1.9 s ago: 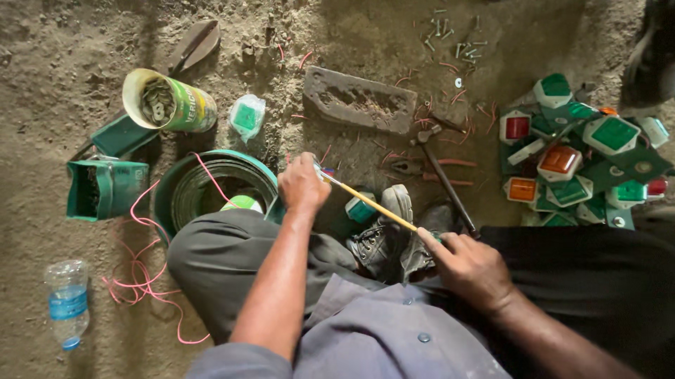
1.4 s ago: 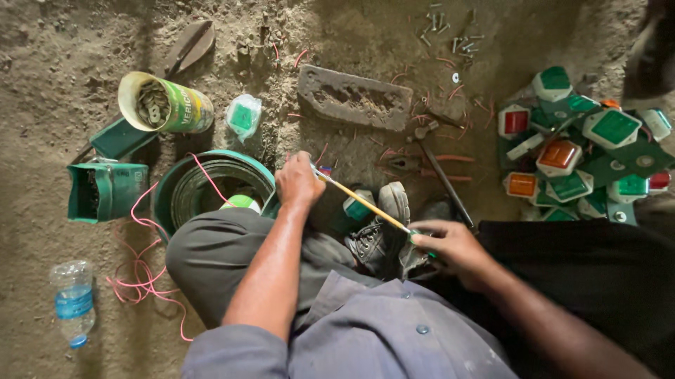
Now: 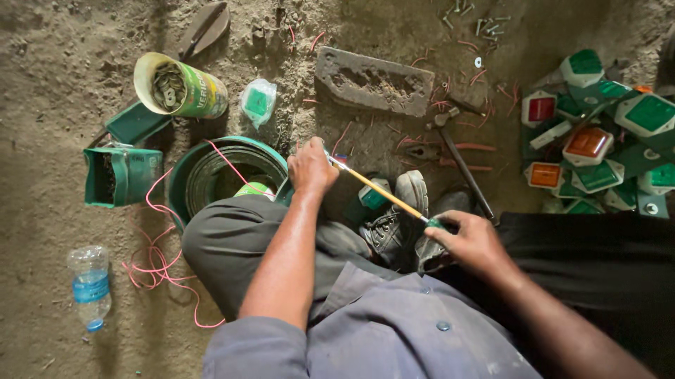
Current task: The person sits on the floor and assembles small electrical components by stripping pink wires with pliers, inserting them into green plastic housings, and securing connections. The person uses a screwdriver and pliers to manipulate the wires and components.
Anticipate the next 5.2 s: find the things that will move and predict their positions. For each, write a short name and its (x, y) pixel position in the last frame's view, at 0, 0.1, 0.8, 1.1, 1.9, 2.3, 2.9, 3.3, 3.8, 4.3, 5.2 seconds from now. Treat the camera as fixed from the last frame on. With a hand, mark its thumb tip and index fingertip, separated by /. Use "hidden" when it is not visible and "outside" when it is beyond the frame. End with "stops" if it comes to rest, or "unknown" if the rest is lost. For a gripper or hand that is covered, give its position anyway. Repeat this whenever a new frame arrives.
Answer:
right hand: (425, 231)/(431, 220) (432, 223)/(442, 206) (425, 230)/(425, 236) (431, 221)/(434, 222) (426, 225)/(434, 247) (426, 226)/(432, 208) (422, 229)/(410, 225) (435, 234)/(423, 216) (430, 226)/(423, 234) (434, 225)/(439, 211) (442, 226)/(450, 221)

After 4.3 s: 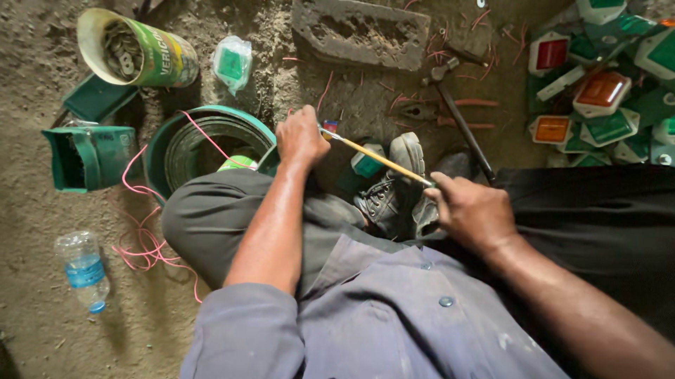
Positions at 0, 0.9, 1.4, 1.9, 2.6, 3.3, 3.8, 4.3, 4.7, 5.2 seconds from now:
yellow-shafted screwdriver with green handle: (390, 164) (394, 164) (387, 171) (410, 128) (383, 84) (385, 83) (371, 99) (357, 106) (349, 94) (341, 91)
green and white lamp on green mounting strip: (297, 139) (304, 136) (309, 124) (328, 127) (377, 158) (401, 184) (395, 189) (387, 194) stops
left hand: (320, 128)/(310, 116) (322, 132)/(315, 120) (327, 127)/(307, 101) (351, 128)/(331, 92) (399, 147)/(369, 118) (385, 171)/(379, 147) (334, 107)/(337, 108) (76, 116)/(82, 120) (112, 128)/(104, 128) (380, 131)/(383, 132)
right hand: (428, 194)/(433, 179) (437, 194)/(446, 188) (428, 193)/(422, 217) (445, 175)/(447, 171) (392, 183)/(394, 137) (393, 202)/(399, 159) (383, 206)/(391, 162) (377, 210)/(382, 167) (378, 204)/(380, 156) (390, 208)/(382, 164)

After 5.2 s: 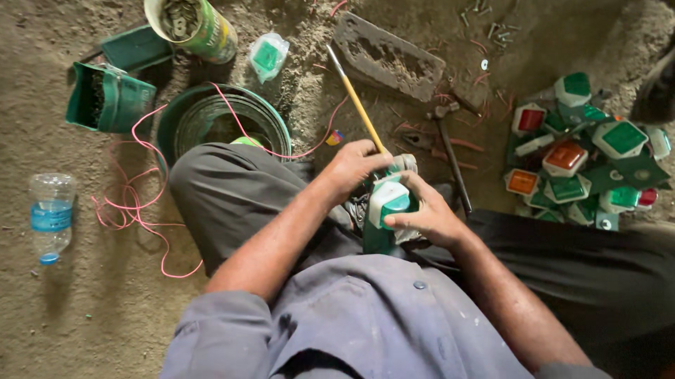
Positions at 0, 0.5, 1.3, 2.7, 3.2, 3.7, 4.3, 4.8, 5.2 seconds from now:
yellow-shafted screwdriver with green handle: (364, 116) (304, 129) (324, 188) (272, 183) (277, 185) (308, 162) (318, 155) (318, 165) (306, 142)
green and white lamp on green mounting strip: (387, 208) (412, 183) (427, 135) (322, 157) (327, 157) (364, 105) (364, 106) (364, 106) (359, 100)
left hand: (390, 156)/(390, 159) (307, 153)/(311, 153) (300, 234)/(296, 211) (254, 217)/(248, 202) (246, 217)/(240, 203) (280, 209)/(274, 192) (288, 197)/(284, 182) (280, 199)/(291, 196) (265, 175)/(258, 161)
right hand: (386, 222)/(385, 185) (392, 197)/(413, 162) (413, 149)/(436, 120) (308, 150)/(321, 156) (313, 153)/(325, 141) (348, 108)/(365, 85) (343, 108)/(364, 88) (345, 109)/(364, 89) (349, 105)/(365, 83)

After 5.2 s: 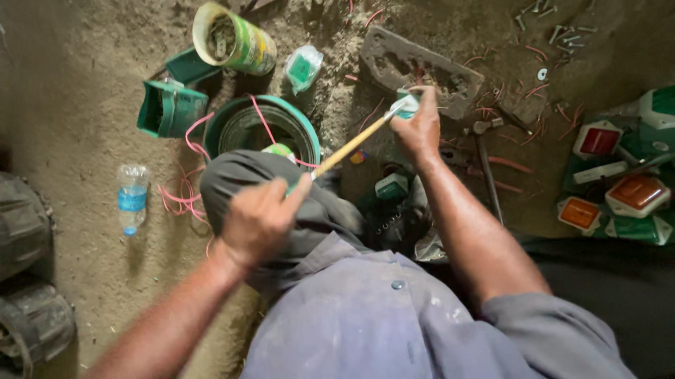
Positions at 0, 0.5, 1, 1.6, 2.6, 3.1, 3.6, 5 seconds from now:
yellow-shafted screwdriver with green handle: (337, 157) (338, 167) (349, 154) (348, 143) (355, 160) (363, 158) (363, 158) (368, 163)
green and white lamp on green mounting strip: (405, 109) (409, 113) (407, 112) (410, 110) (412, 112) (417, 108) (420, 103) (434, 111)
left hand: (295, 187)/(291, 172) (297, 185)/(308, 191) (307, 185)/(317, 188) (309, 188)/(306, 168) (322, 194)/(325, 170) (333, 187)/(326, 172) (339, 185)/(335, 173) (346, 189)/(343, 172)
right hand: (393, 114)/(412, 92) (388, 114)/(414, 95) (387, 115)/(415, 95) (391, 114)/(417, 96) (395, 112)/(425, 93) (396, 114)/(423, 92) (401, 109)/(428, 88) (414, 111)/(443, 90)

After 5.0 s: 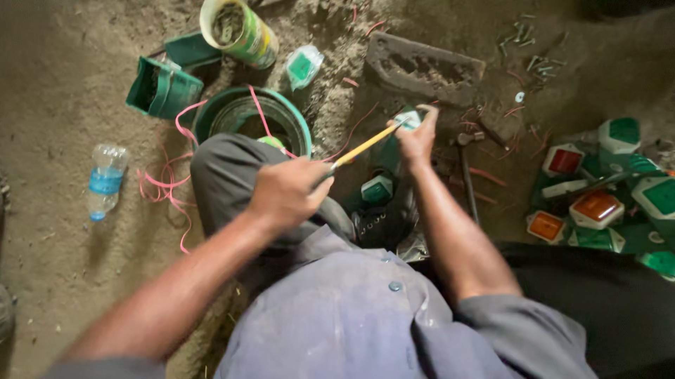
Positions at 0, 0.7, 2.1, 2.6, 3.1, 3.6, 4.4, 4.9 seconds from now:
yellow-shafted screwdriver with green handle: (353, 154) (324, 95) stops
green and white lamp on green mounting strip: (407, 125) (429, 131) (349, 147) (363, 161) (346, 141) (348, 143) (345, 149) (349, 150)
red-handled pliers: (456, 177) (456, 177) (456, 177) (456, 177) (456, 177) (447, 171) (442, 171) (418, 152)
left hand: (329, 179)/(326, 163) (317, 133)/(308, 123) (341, 138)/(351, 125) (368, 155)/(373, 145) (352, 133)/(346, 134) (355, 136)/(350, 133) (347, 129)/(344, 128) (352, 133)/(346, 125)
right hand: (389, 123)/(416, 107) (426, 116)/(466, 89) (376, 145)/(377, 141) (376, 156)/(377, 152) (465, 151)/(479, 143) (480, 175)/(493, 171) (451, 195)/(461, 179) (425, 182)/(420, 171)

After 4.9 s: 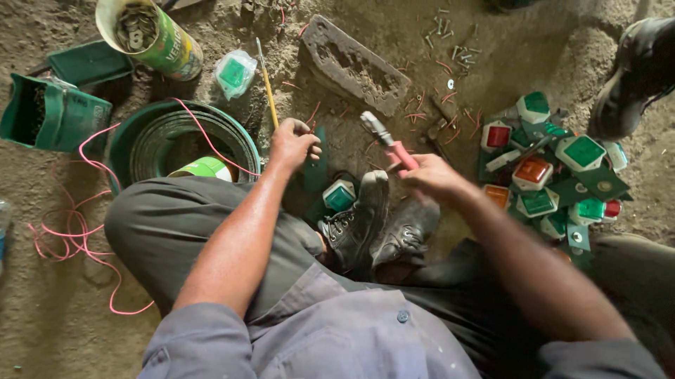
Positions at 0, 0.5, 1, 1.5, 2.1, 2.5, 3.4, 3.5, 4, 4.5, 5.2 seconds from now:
green and white lamp on green mounting strip: (315, 156) (313, 168) (310, 169) (302, 169) (312, 167) (311, 168) (313, 169) (317, 167) (321, 169) (318, 171) (309, 146)
red-handled pliers: (394, 149) (337, 110) (333, 107) (339, 140) (321, 146) (318, 145) (356, 148) (363, 144) (336, 146) (332, 144) (359, 144)
left hand: (315, 137)/(307, 130) (323, 142)/(320, 138) (325, 143)/(325, 138) (305, 127)/(309, 128) (309, 138)/(318, 133) (308, 138)/(316, 133) (313, 131)/(312, 123) (315, 130)/(313, 123) (317, 138)/(322, 130) (318, 137)/(321, 134) (299, 123)/(305, 126)
right hand: (402, 177)/(394, 167) (336, 143)/(335, 130) (333, 137)/(333, 136) (362, 164)/(354, 143) (344, 165)/(339, 144) (334, 159)/(337, 142) (359, 175)/(348, 162) (364, 177)/(355, 168) (359, 173)/(342, 149) (345, 160)/(349, 147) (360, 166)/(352, 153)

